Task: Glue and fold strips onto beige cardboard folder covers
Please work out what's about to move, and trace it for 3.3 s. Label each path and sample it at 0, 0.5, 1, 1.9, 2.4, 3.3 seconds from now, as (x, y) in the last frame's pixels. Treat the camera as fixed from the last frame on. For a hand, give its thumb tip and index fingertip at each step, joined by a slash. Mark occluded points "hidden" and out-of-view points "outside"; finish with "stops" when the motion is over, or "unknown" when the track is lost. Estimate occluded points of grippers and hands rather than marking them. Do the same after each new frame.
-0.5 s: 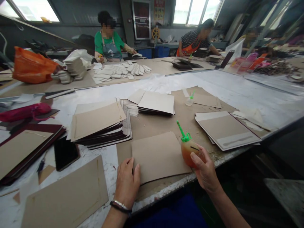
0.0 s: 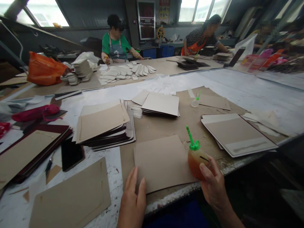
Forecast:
amber glue bottle with green nozzle: (199, 163) (200, 163) (212, 158) (234, 169) (227, 169) (217, 169)
stack of beige cardboard sheets: (162, 163) (160, 167) (162, 163) (158, 171) (162, 150) (164, 162)
left hand: (142, 179)/(137, 168) (140, 173)/(130, 165) (154, 157)/(144, 143) (158, 161)/(149, 149) (150, 157)/(147, 153) (159, 186)/(156, 168)
right hand: (200, 163)/(202, 155) (203, 164)/(203, 155) (214, 158)/(212, 151) (232, 170)/(231, 160) unknown

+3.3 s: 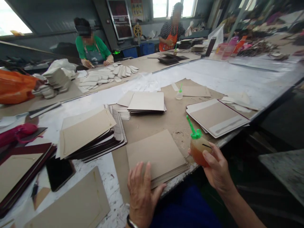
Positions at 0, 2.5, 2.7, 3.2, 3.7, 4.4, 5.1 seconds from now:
amber glue bottle with green nozzle: (201, 151) (174, 168) (165, 176) (162, 180) (154, 166) (149, 152) (149, 150)
stack of beige cardboard sheets: (156, 157) (150, 163) stops
beige cardboard sheet: (156, 155) (150, 161) stops
left hand: (155, 180)/(148, 164) (130, 216)/(132, 188) (162, 194)/(162, 171) (150, 188)/(161, 165) (146, 170)/(154, 160) (134, 197)/(138, 187) (134, 198)/(136, 188)
right hand: (204, 150)/(204, 142) (179, 167)/(178, 152) (170, 180)/(172, 159) (160, 195)/(174, 158) (152, 169)/(162, 149) (149, 157)/(149, 141) (147, 154)/(148, 140)

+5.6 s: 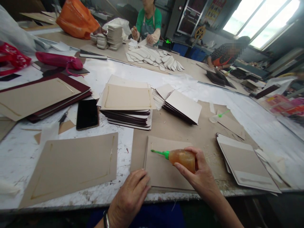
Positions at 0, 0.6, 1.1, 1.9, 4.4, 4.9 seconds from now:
amber glue bottle with green nozzle: (182, 160) (188, 180) (191, 195) (241, 213) (243, 169) (214, 146)
left hand: (146, 185)/(151, 177) (146, 188)/(150, 180) (146, 188)/(149, 183) (148, 189)/(151, 184) unknown
right hand: (178, 163)/(184, 151) (184, 183)/(189, 168) (186, 197)/(191, 179) (228, 211)/(231, 195) (249, 168)/(227, 157) (206, 146)/(213, 141)

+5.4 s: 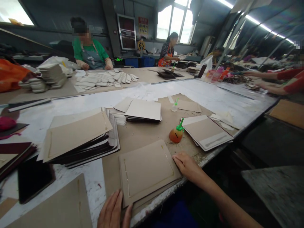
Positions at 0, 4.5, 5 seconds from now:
beige cardboard sheet: (149, 170) (226, 121) (226, 121)
right hand: (176, 158)/(173, 162) (151, 121)/(152, 117) (177, 142)/(182, 138)

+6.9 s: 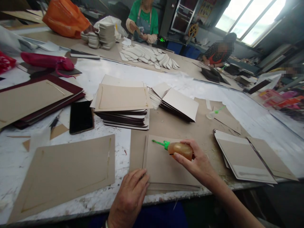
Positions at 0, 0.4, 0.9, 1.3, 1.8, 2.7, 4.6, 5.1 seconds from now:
amber glue bottle with green nozzle: (181, 151) (182, 153) (184, 158) (188, 176) (195, 191) (250, 207) (210, 138) (207, 140)
left hand: (144, 184)/(150, 176) (144, 184)/(149, 177) (145, 184)/(149, 176) (145, 185)/(148, 178) (145, 185)/(149, 178) (149, 188)/(151, 178) unknown
right hand: (176, 154)/(180, 144) (177, 155)/(181, 147) (179, 160)/(182, 152) (183, 178)/(184, 168) (190, 196)/(190, 182) (245, 208)/(240, 194) (206, 139)/(212, 133) (209, 158)/(204, 156)

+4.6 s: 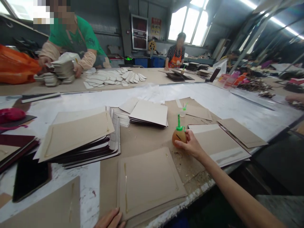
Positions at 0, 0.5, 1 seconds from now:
right hand: (176, 141)/(181, 132) (184, 160)/(181, 158) (176, 173)/(173, 175)

